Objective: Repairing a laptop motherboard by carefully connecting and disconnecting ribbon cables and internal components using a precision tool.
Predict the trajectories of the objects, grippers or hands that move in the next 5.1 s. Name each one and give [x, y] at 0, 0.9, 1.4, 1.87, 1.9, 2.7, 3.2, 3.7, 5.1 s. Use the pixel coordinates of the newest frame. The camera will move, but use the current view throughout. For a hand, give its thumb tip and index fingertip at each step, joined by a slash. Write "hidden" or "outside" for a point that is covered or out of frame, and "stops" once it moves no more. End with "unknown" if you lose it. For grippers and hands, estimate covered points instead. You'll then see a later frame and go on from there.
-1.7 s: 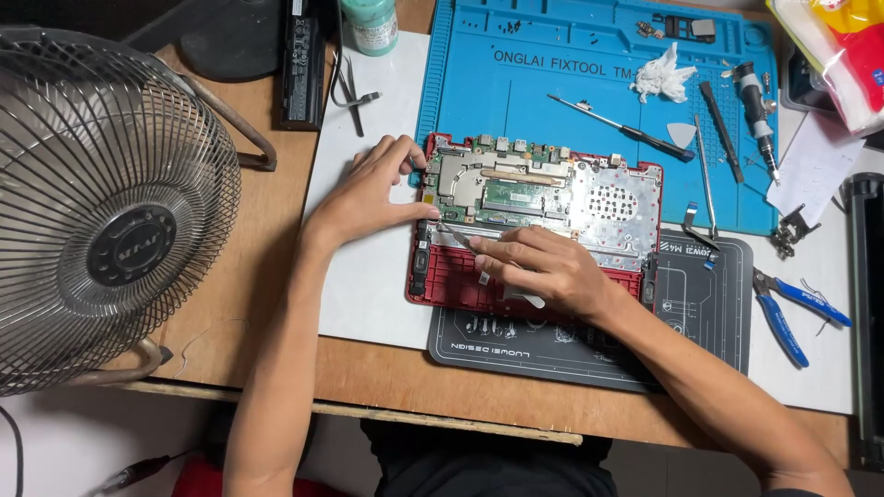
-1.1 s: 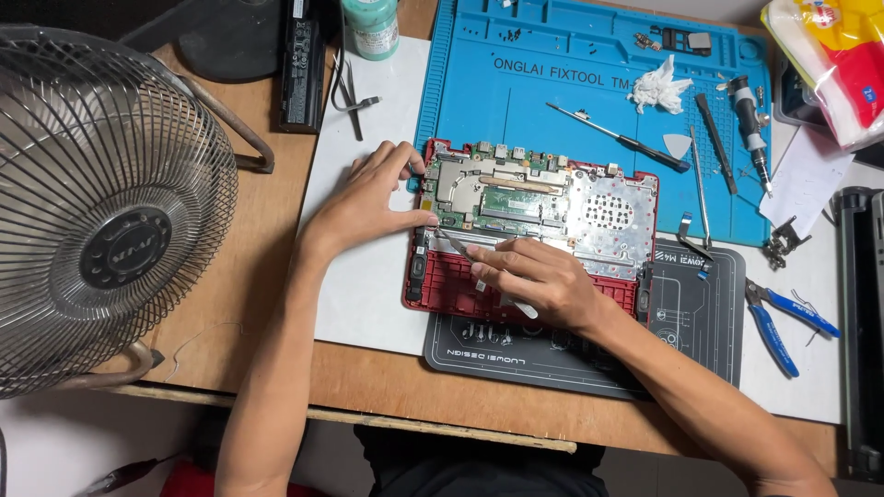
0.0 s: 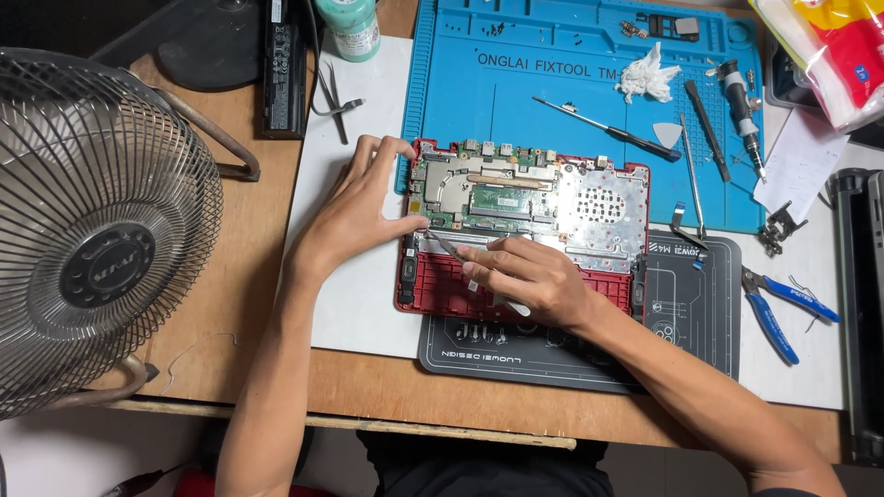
left hand: [419, 229]/[416, 162] [419, 223]/[416, 227] stops

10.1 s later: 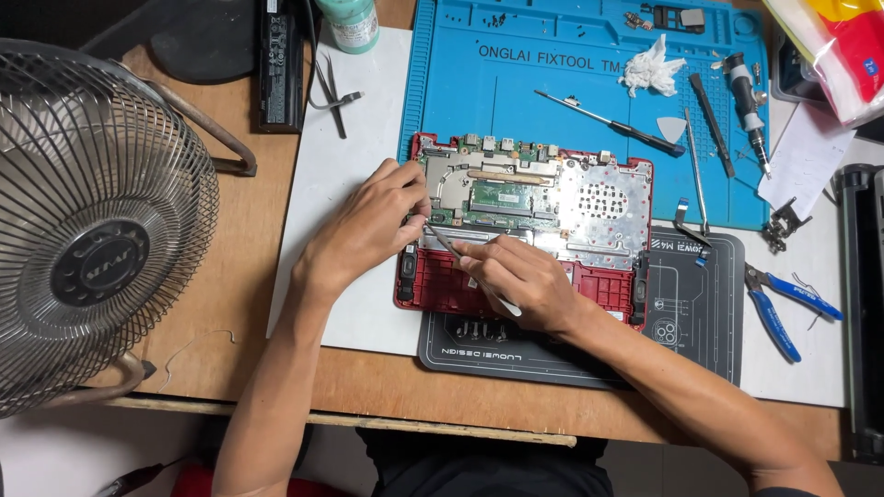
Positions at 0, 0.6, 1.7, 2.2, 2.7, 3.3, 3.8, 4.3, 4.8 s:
silver tweezers: [472, 269] [484, 272] [511, 271] [520, 210] [501, 231] [489, 238] [491, 238] [487, 231] [491, 216]
right hand: [471, 264]/[468, 268] [474, 265]/[472, 268] [478, 261]/[480, 252] [497, 215]/[500, 201] [480, 236]/[485, 227] [470, 239]/[472, 236] [471, 241]/[470, 240] [466, 234]/[464, 237] [464, 224]/[464, 223]

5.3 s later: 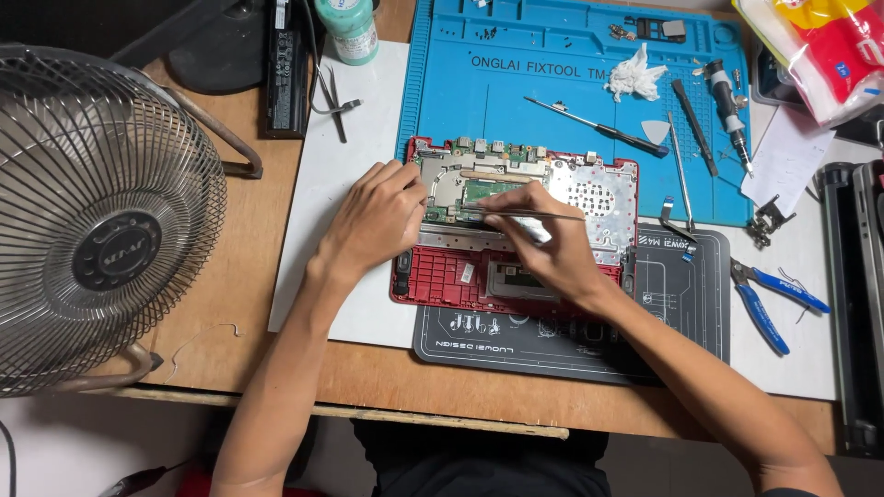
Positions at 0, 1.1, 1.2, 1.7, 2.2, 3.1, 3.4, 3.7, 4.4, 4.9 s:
silver tweezers: [518, 213] [623, 245] [632, 242] [643, 239] [671, 239] [654, 201] stops
small ribbon cable with blue ends: [675, 231] [675, 231] [675, 231] [675, 231] [675, 231] [675, 231] [675, 231] [680, 225] [720, 183] [543, 259]
left hand: [408, 197]/[419, 212] [422, 196]/[432, 199] [426, 197]/[436, 201] [456, 216]/[469, 213] [390, 170]/[420, 168] [452, 205]/[473, 201] [500, 231]/[513, 222] [506, 236]/[518, 229] [508, 244]/[518, 236] [536, 261]/[546, 239]
right hand: [486, 222]/[487, 209] [587, 222]/[589, 225] [596, 220]/[598, 221] [610, 220]/[612, 216] [672, 244]/[653, 222] [727, 178]/[720, 184] [723, 196]/[720, 194] [703, 189]/[694, 198] [734, 163]/[732, 164] [562, 264]/[558, 268]

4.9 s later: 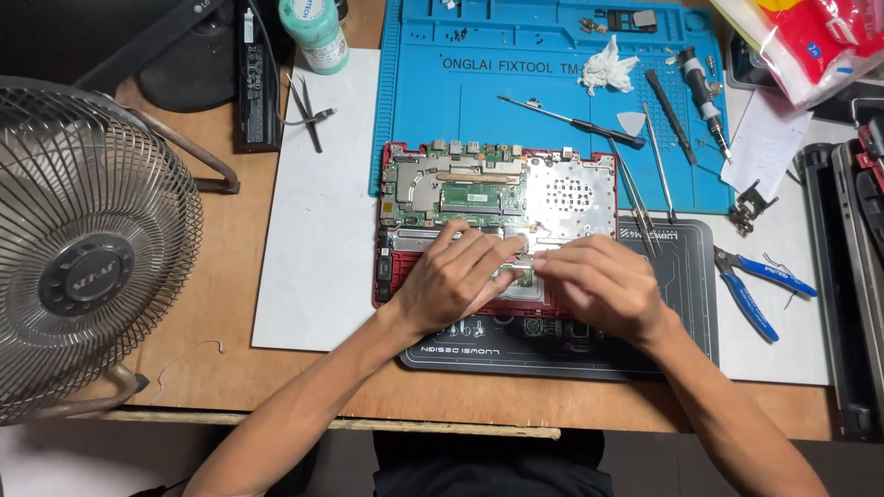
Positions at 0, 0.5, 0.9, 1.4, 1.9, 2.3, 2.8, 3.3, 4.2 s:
small ribbon cable with blue ends: [522, 262] [517, 249] [515, 248] [511, 243] [510, 241] [524, 224] [527, 230] [527, 222] [516, 231]
left hand: [514, 265]/[523, 242] [494, 255]/[504, 252] [496, 256]/[505, 256] [490, 253]/[503, 252] [500, 255]/[498, 222] [484, 249]/[486, 217] [481, 254]/[497, 253] [479, 247]/[494, 247] [486, 265]/[491, 271]
right hand: [540, 267]/[535, 271] [532, 254]/[533, 242] [526, 253]/[521, 245] [527, 251]/[519, 245] [534, 248]/[524, 240] [542, 233]/[535, 225] [537, 232]/[534, 227] [536, 231]/[531, 222] [530, 243]/[527, 232]

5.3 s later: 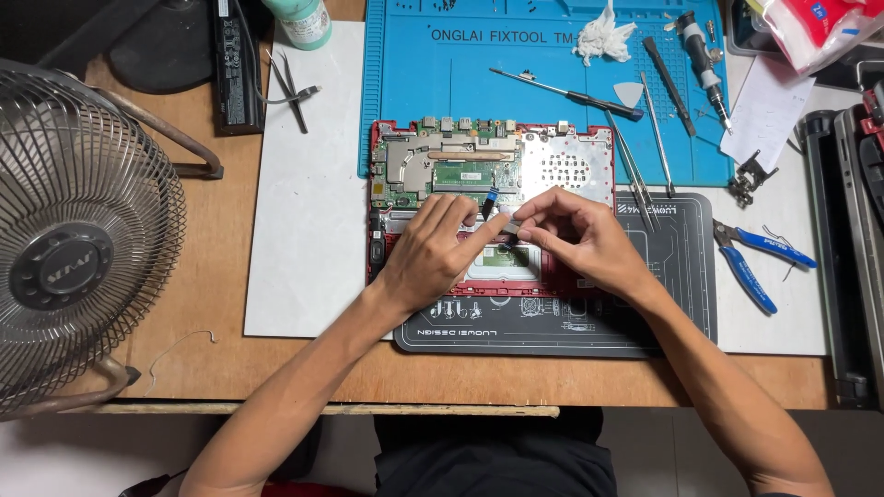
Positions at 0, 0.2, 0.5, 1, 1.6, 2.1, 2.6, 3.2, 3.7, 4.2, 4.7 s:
small ribbon cable with blue ends: [506, 225] [505, 225] [503, 225] [493, 214] [492, 214] [492, 213] [492, 213] [492, 220] stops
left hand: [481, 229]/[502, 216] [488, 232]/[501, 216] [487, 230]/[499, 217] [479, 217]/[485, 212] [475, 215]/[483, 212] [478, 217]/[482, 212] [476, 217]/[481, 214] [482, 224]/[484, 218] [481, 226]/[482, 219] [477, 230]/[477, 226] [478, 230]/[476, 226]
right hand: [521, 236]/[515, 217] [517, 238]/[511, 219] [517, 239]/[511, 219] [522, 220]/[522, 212] [539, 206]/[535, 202] [537, 205]/[533, 201] [538, 205]/[537, 204] [571, 190]/[562, 194] [540, 226]/[538, 223] stops

